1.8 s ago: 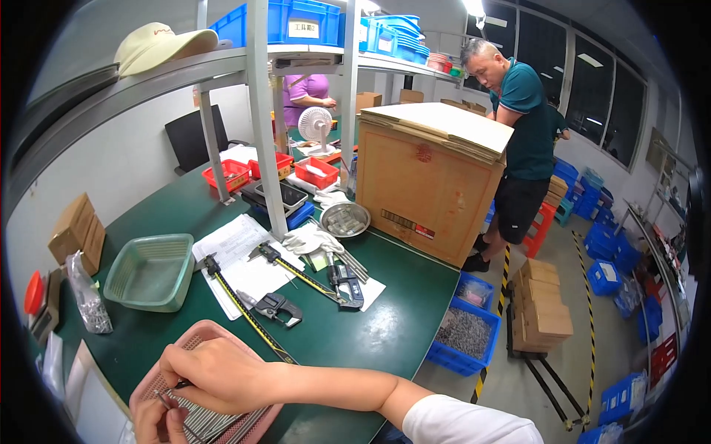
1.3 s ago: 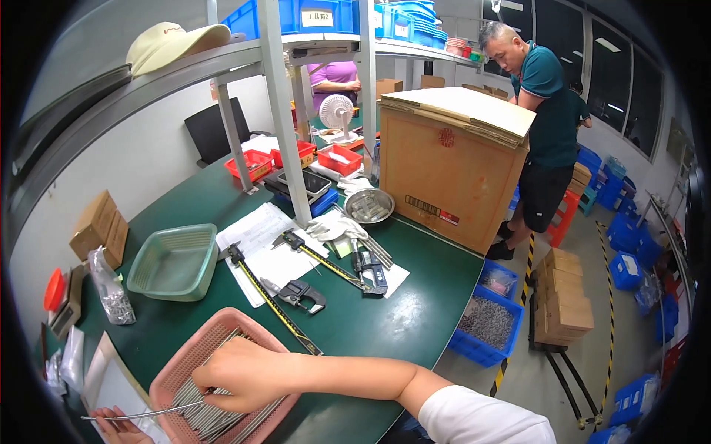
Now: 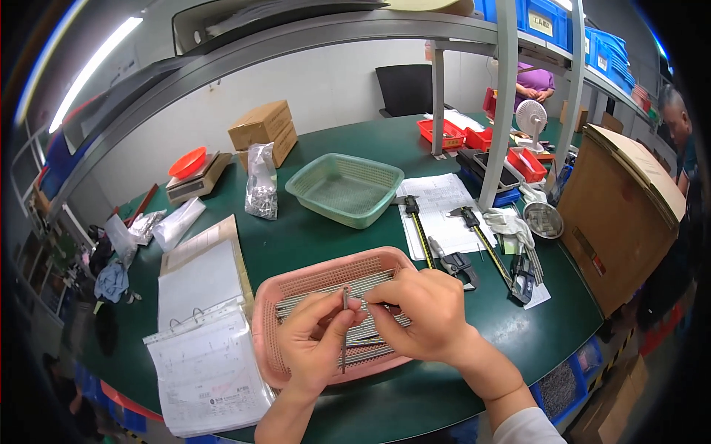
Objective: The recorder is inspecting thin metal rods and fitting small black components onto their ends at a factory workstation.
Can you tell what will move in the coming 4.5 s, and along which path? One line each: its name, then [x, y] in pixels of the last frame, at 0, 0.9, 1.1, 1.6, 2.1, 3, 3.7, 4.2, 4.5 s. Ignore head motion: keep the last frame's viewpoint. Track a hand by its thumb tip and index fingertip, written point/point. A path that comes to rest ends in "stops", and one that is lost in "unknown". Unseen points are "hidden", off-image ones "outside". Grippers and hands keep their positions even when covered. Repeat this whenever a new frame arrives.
black-handled pin gauge: [371, 303] [356, 299] [354, 305] [346, 300] [338, 294] [379, 294] [377, 296] [333, 304] [341, 288]
thin metal rod: [344, 330] [346, 334] [352, 338] hidden hidden [343, 300] [356, 305] [328, 299] [312, 296]
left hand: [350, 316]/[347, 290] [344, 315]/[342, 294] [339, 313]/[340, 288] [323, 309]/[326, 287] [312, 305]/[313, 282] [331, 309]/[333, 280] [349, 315]/[350, 296] [310, 311]/[313, 291] [314, 303]/[310, 279]
right hand: [376, 306]/[377, 298] [362, 303]/[370, 294] [364, 303]/[377, 300] [357, 304]/[373, 302] [355, 298]/[374, 296] [374, 302]/[380, 291] [386, 286]/[390, 286] [351, 304]/[360, 290] [350, 298]/[362, 287]

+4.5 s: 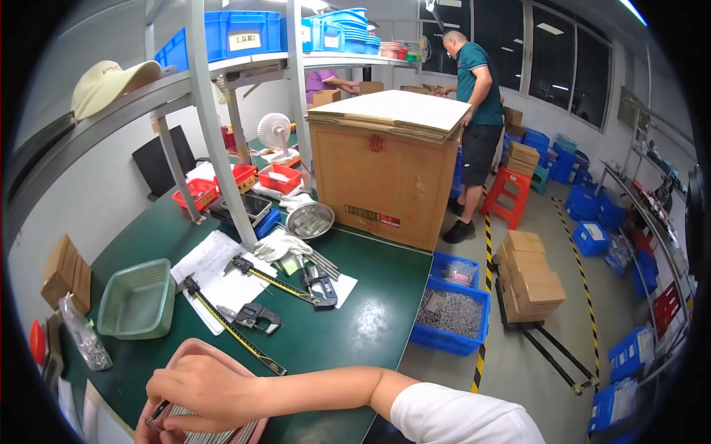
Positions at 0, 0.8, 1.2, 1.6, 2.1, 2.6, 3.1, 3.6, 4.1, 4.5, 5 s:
black-handled pin gauge: [158, 413] [166, 414] [162, 416] [166, 413] [179, 408] [140, 411] [154, 415] [173, 410] [187, 396] [180, 399] [171, 403]
thin metal rod: [156, 427] [155, 426] [157, 425] [159, 424] [172, 427] [163, 441] [170, 441] [173, 420] [172, 412] [173, 413] [166, 414]
left hand: [162, 432]/[143, 416] [163, 434]/[141, 419] [162, 433]/[144, 418] [164, 430]/[146, 414] [177, 431]/[159, 416] [139, 432]/[113, 416] [146, 436]/[120, 418] [175, 427]/[162, 411] [176, 419]/[159, 402] [179, 420]/[163, 402] [175, 421]/[155, 403]
right hand: [170, 416]/[169, 403] [170, 419]/[168, 405] [172, 421]/[166, 405] [175, 425]/[162, 405] [209, 428]/[167, 399] outside/[280, 436] [322, 412]/[286, 427] [183, 405]/[198, 401] [174, 402]/[174, 397] [181, 403]/[180, 397] [182, 407]/[183, 399]

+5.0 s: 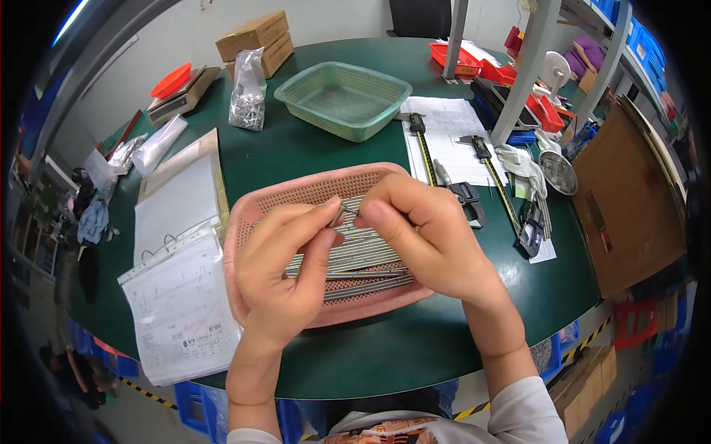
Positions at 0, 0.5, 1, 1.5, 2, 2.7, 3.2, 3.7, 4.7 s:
black-handled pin gauge: [354, 212] [382, 218] [444, 172] [440, 167] [429, 168] [421, 166] [412, 168] [414, 191] [413, 194]
thin metal rod: hidden hidden hidden hidden hidden hidden [335, 183] [349, 234] [359, 219]
left hand: [331, 232]/[339, 199] [318, 230]/[325, 202] [372, 279]/[379, 266] [323, 275]/[316, 260] [344, 247]/[338, 239] [342, 272]/[338, 252] [334, 200]/[332, 193] [356, 226]/[364, 212] [359, 231]/[369, 221]
right hand: [365, 226]/[376, 219] [359, 219]/[366, 202] [416, 166]/[427, 168] [419, 166]/[431, 163] [410, 169]/[425, 165] [409, 168]/[420, 165] [403, 175]/[404, 155] [397, 190]/[408, 177] [390, 193]/[401, 187]

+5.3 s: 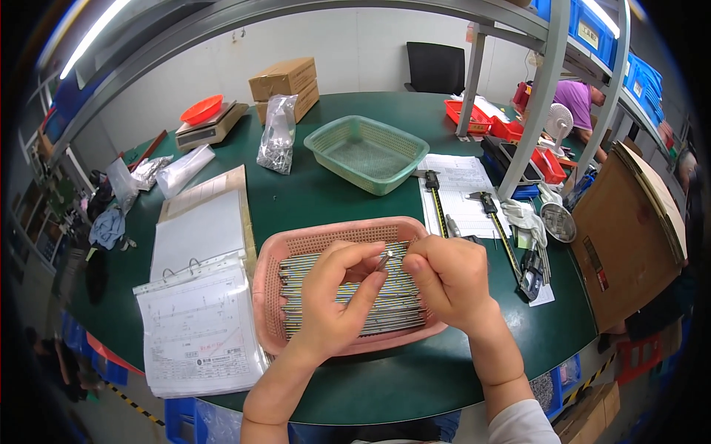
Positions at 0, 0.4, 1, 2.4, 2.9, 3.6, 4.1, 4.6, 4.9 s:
black-handled pin gauge: [400, 256] [409, 273] [400, 265] [396, 253] [410, 269] [384, 263] stops
thin metal rod: [381, 264] [368, 265] [367, 266] [360, 260] [371, 265] [352, 270] stops
left hand: [381, 275]/[379, 244] [368, 273]/[370, 246] [361, 275]/[366, 247] [360, 273]/[359, 238] [366, 276]/[371, 244] [349, 281]/[356, 253] stops
right hand: [402, 258]/[412, 259] [401, 271]/[412, 260] [405, 272]/[420, 264] [406, 254]/[415, 252] [391, 283]/[404, 260] [378, 277]/[385, 256] [380, 271]/[389, 252] [382, 271]/[391, 257] [380, 270]/[388, 258]

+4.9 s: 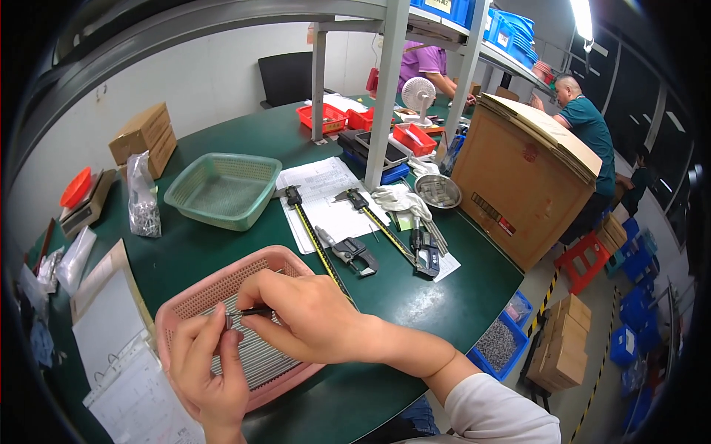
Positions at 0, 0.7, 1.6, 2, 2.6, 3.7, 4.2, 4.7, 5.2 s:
black-handled pin gauge: [256, 312] hidden [330, 281] [291, 310] [289, 311] [267, 319] [263, 306] stops
thin metal rod: [228, 323] [138, 340] [258, 314] [266, 319] [250, 322] [248, 327] [226, 323] stops
left hand: [228, 334]/[221, 307] [108, 333]/[87, 314] [241, 335]/[225, 309] [283, 333]/[258, 310] [256, 334]/[242, 305] [247, 339]/[239, 313] [226, 335]/[215, 307] stops
right hand: [249, 319]/[250, 305] [259, 316]/[260, 304] [304, 290]/[303, 285] [273, 319]/[280, 313] [276, 313]/[272, 310] [268, 326]/[279, 312] [271, 311]/[281, 300] [273, 304]/[283, 297] [275, 301]/[281, 290]

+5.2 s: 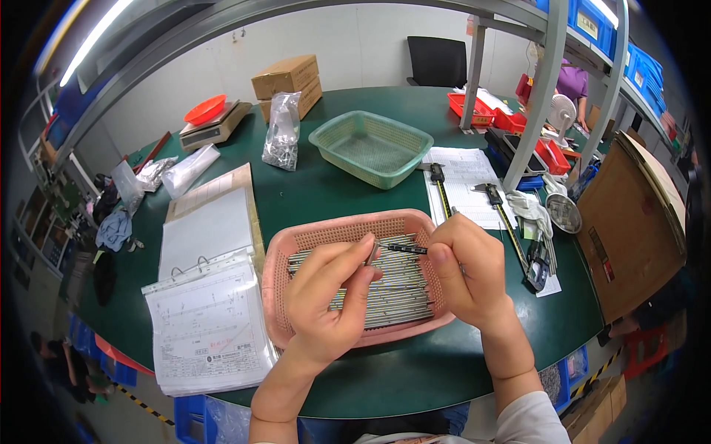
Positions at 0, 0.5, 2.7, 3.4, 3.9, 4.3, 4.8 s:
black-handled pin gauge: [408, 249] [406, 245] hidden hidden hidden hidden [445, 216]
left hand: [363, 267]/[372, 239] [365, 267]/[368, 237] [428, 231]/[433, 219] [431, 186]/[436, 178] [430, 226]/[433, 218] [423, 236]/[428, 226] [384, 272]/[403, 239]

